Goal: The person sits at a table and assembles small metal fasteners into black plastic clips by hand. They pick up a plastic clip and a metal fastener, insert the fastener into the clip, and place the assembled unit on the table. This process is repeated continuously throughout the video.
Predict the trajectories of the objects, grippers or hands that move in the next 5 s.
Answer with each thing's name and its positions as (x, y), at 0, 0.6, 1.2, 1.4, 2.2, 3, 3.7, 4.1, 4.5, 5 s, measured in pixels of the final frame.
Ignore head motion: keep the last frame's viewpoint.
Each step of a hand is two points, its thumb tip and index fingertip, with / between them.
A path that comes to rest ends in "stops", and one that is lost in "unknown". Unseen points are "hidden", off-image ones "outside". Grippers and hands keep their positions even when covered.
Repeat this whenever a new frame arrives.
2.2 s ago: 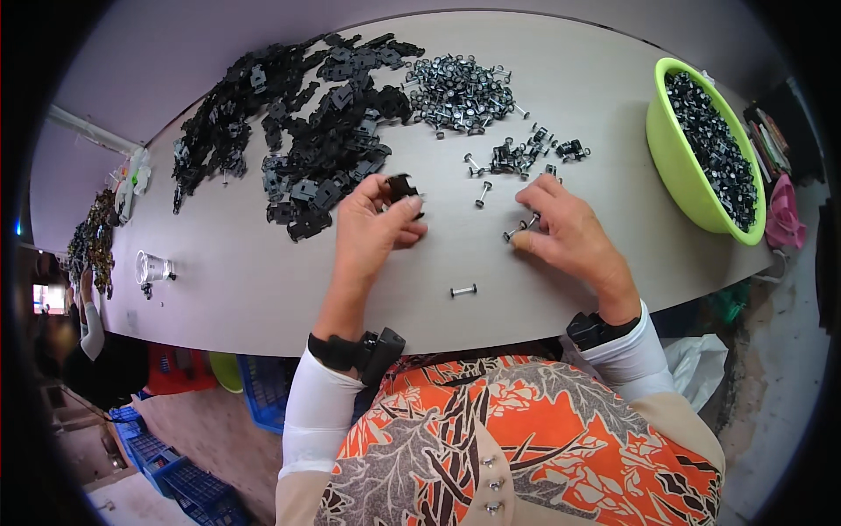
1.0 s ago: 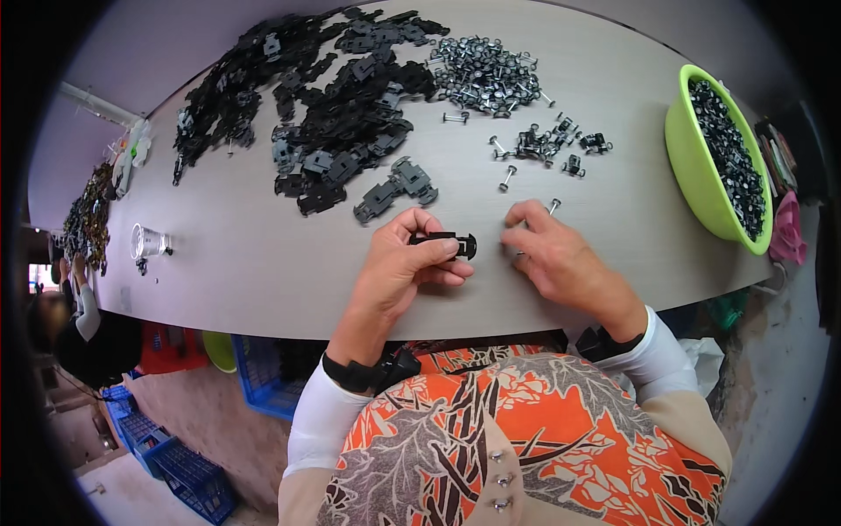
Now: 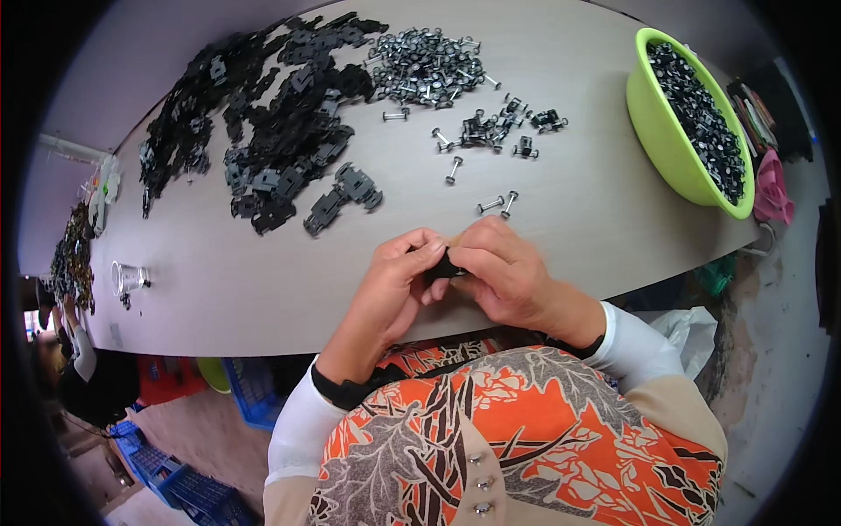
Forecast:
black plastic chassis clip: (445, 264) (445, 257) (441, 258) (441, 265) (437, 288) (283, 402) hidden hidden hidden hidden
black plastic chassis clip: (326, 210) (326, 210) (326, 210) (326, 210) (326, 210) (326, 210) (315, 202) (412, 230) (445, 250) (455, 265)
metal axle with wheels: (510, 204) (510, 204) (510, 204) (510, 204) (510, 204) (508, 207) (516, 193) (464, 247) (456, 246) (468, 267)
small wheeled motor unit: (526, 147) (523, 159) (450, 254) (451, 259) hidden hidden hidden hidden hidden hidden
left hand: (437, 237)/(446, 250) (436, 244)/(442, 242) (425, 239)/(454, 244) (420, 243)/(439, 258) (431, 270)/(426, 284) (283, 392)/(277, 405) (325, 210)/(314, 180) (401, 228)/(403, 214) (441, 234)/(442, 239) (448, 238)/(452, 251)
right hand: (454, 280)/(451, 258) (534, 156)/(528, 149) (468, 261)/(463, 259) (466, 264)/(460, 261) (452, 282)/(435, 284) (508, 213)/(503, 190) (515, 208)/(513, 185) (466, 252)/(451, 223) (469, 256)/(456, 234) (465, 283)/(464, 254)

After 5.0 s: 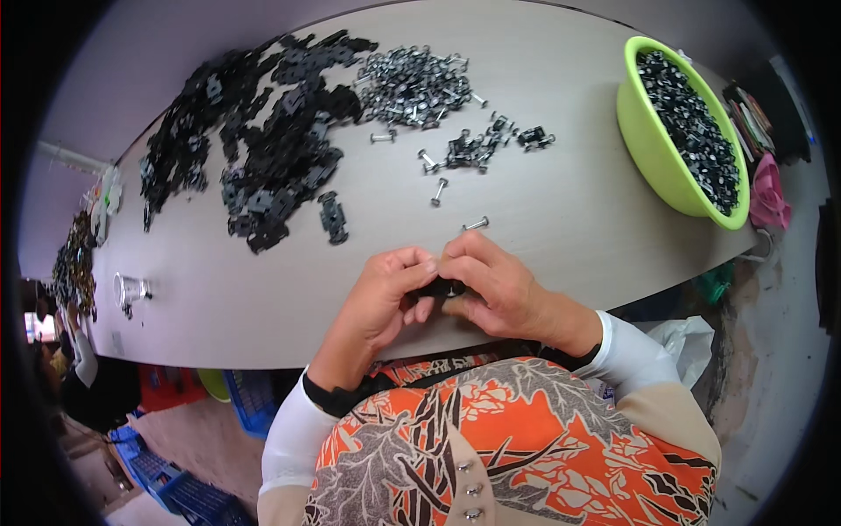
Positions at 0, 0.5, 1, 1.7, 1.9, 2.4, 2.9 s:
black plastic chassis clip: (440, 285) (437, 273) (441, 266) (430, 278) (430, 282) (420, 297) (323, 357)
metal axle with wheels: (452, 288) (451, 273) (460, 264) hidden hidden hidden hidden
small wheeled motor unit: hidden (541, 142) (539, 197) (439, 273) (438, 279) (429, 296) hidden
left hand: (433, 259)/(438, 271) (425, 263)/(431, 260) (421, 253)/(434, 254) (410, 259)/(423, 271) (417, 264)/(428, 277) (415, 275)/(413, 291) (323, 363)/(307, 362)
right hand: (450, 303)/(447, 276) (548, 150)/(538, 134) (558, 214)/(558, 210) (460, 286)/(449, 284) (459, 288)/(450, 284) (445, 296)/(416, 282) (482, 233)/(485, 217)

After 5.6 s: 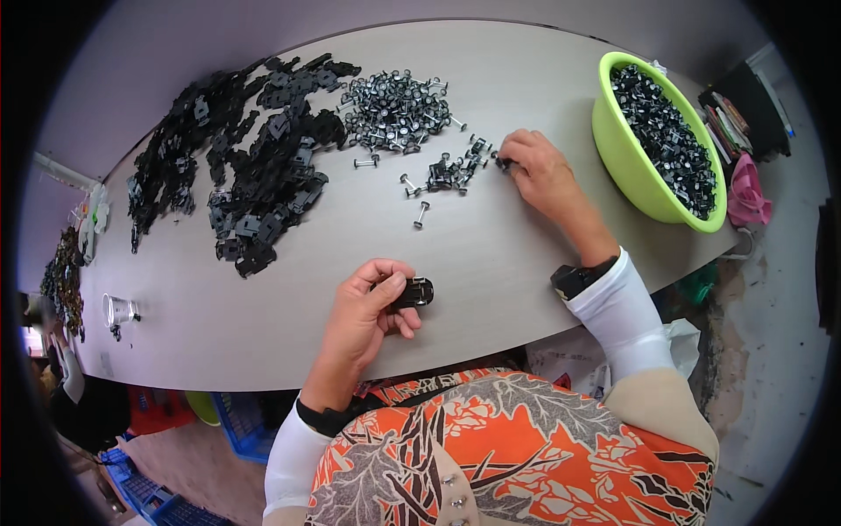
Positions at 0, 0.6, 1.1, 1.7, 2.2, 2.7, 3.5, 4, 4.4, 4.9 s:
black plastic chassis clip: (409, 293) (406, 294) (411, 310) (309, 380) hidden hidden hidden hidden hidden hidden
black plastic chassis clip: hidden hidden hidden hidden hidden (322, 219) (357, 261) (382, 268) (419, 278) (425, 283)
gray plastic chassis clip: hidden hidden hidden hidden hidden (340, 172) (369, 176) stops
metal axle with wheels: (422, 214) (422, 214) (422, 214) (422, 214) (430, 222) hidden hidden (420, 268) (430, 276) (436, 282)
small wheeled motor unit: (503, 162) (412, 295) (408, 308) hidden hidden hidden hidden hidden hidden hidden
left hand: (398, 271)/(406, 270) (389, 280)/(412, 285) (400, 298)/(401, 314) (309, 381)/(288, 384) (265, 291)/(254, 290) (319, 228)/(309, 218) (360, 270)/(338, 238) (377, 275)/(378, 270) (411, 272)/(414, 269) (420, 280)/(419, 277)
right hand: (517, 164)/(503, 156) (439, 298)/(423, 292) (433, 322)/(436, 319) (435, 246)/(420, 230) (431, 228)/(432, 218) (427, 233)/(427, 224) unknown

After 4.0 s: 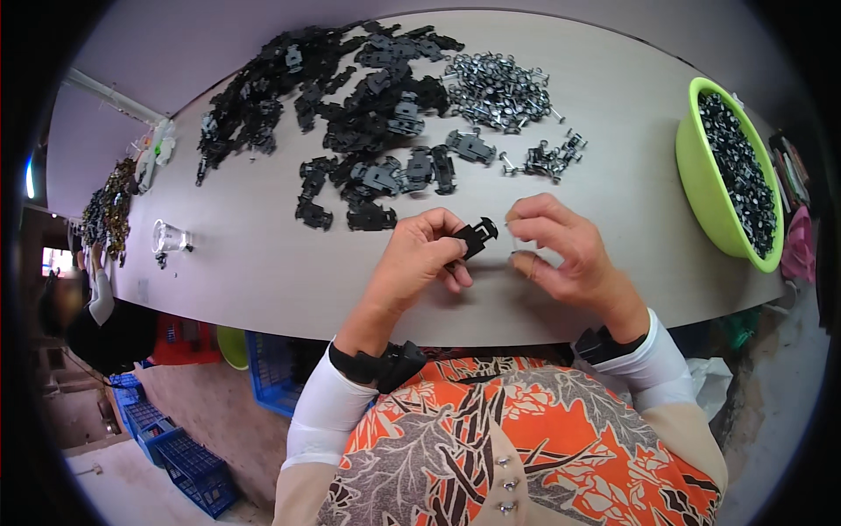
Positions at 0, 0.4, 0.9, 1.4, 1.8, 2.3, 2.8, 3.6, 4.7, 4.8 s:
black plastic chassis clip: (472, 238) (509, 254) (513, 260) (515, 284) (525, 260) (523, 234) (535, 244) (518, 263) (509, 286) (481, 278)
metal axle with wheels: (513, 243) (520, 253) (525, 261) (531, 285) (538, 259) (538, 232) hidden hidden hidden hidden
small wheeled motor unit: hidden (576, 141) (576, 141) (576, 141) (576, 141) (593, 147) (547, 236) (525, 258) hidden hidden
left hand: (465, 244)/(467, 239) (502, 247)/(503, 245) (508, 257)/(507, 253) (511, 282)/(514, 275) (518, 254)/(520, 253) (510, 223)/(520, 221) (518, 230)/(532, 236) (507, 241)/(508, 263) (503, 267)/(495, 282) (498, 282)/(476, 286)
right hand: (522, 256)/(513, 235) (525, 270)/(519, 233) (530, 278)/(526, 232) (528, 299)/(532, 272) (549, 263)/(545, 232) (595, 146)/(581, 133) (556, 241)/(559, 242) (539, 266)/(541, 268) (516, 286)/(508, 274) (500, 299)/(485, 277)

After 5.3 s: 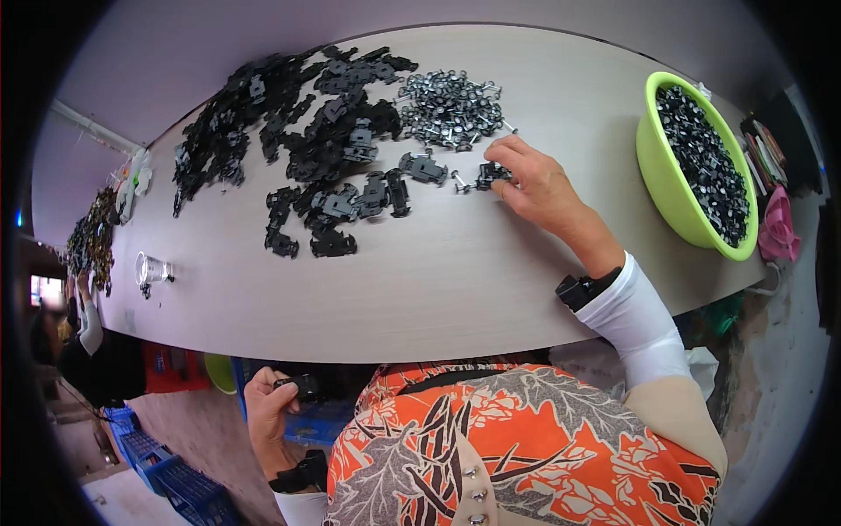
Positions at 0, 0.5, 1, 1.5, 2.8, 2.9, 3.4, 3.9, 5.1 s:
black plastic chassis clip: (397, 193) (397, 193) (424, 219) (434, 255) (453, 292) (448, 288) (448, 278) (451, 273) (430, 292)
metal axle with wheels: hidden hidden hidden (495, 224) (467, 289) (466, 287) (461, 277) (469, 272) hidden
small wheeled motor unit: hidden hidden (525, 167) (525, 167) (525, 167) (525, 167) (522, 175) (535, 214) (437, 287)
left hand: (291, 384)/(281, 388) (376, 229)/(366, 228) (408, 237)/(420, 221) (429, 259)/(432, 227) (450, 266)/(452, 281) (446, 261)/(448, 275) (441, 262)/(443, 264) (426, 245)/(453, 261) (422, 266)/(436, 284)
right hand: (506, 181)/(494, 164) (521, 159)/(523, 146) (466, 194)/(456, 186) (509, 236)/(502, 222) (470, 306)/(462, 285) (457, 304)/(452, 282) (534, 174)/(528, 167) (560, 222)/(550, 214) (451, 291)/(446, 294)

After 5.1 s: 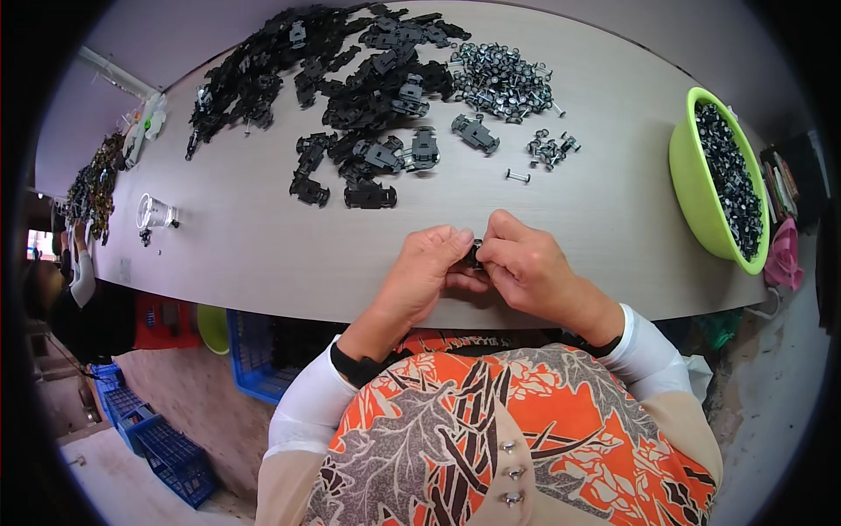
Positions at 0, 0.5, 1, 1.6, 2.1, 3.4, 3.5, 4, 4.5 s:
black plastic chassis clip: (473, 256) (416, 273) (289, 357) hidden hidden hidden hidden hidden hidden
black plastic chassis clip: (371, 196) (371, 196) (371, 196) (416, 203) (460, 211) (526, 234) (518, 235) stops
metal axle with wheels: (518, 176) (518, 176) hidden hidden hidden (532, 236) stops
small wheeled motor unit: (569, 143) (569, 143) (569, 143) (569, 143) (569, 143) (569, 143) (568, 142) (574, 154) (579, 164)
left hand: (465, 230)/(474, 250) (438, 280)/(415, 282) (295, 365)/(279, 371) (377, 199)/(377, 192) (467, 187)/(474, 198) (522, 214)/(521, 229) (520, 215)/(520, 222) (520, 208)/(520, 214) (506, 208)/(518, 213)
right hand: (492, 259)/(487, 260) (454, 294)/(429, 278) (522, 185)/(519, 184) (530, 211)/(525, 205) (535, 214)/(528, 192) (579, 187)/(573, 163) (589, 158)/(576, 139) (592, 171)/(586, 161) (588, 165)/(590, 157)

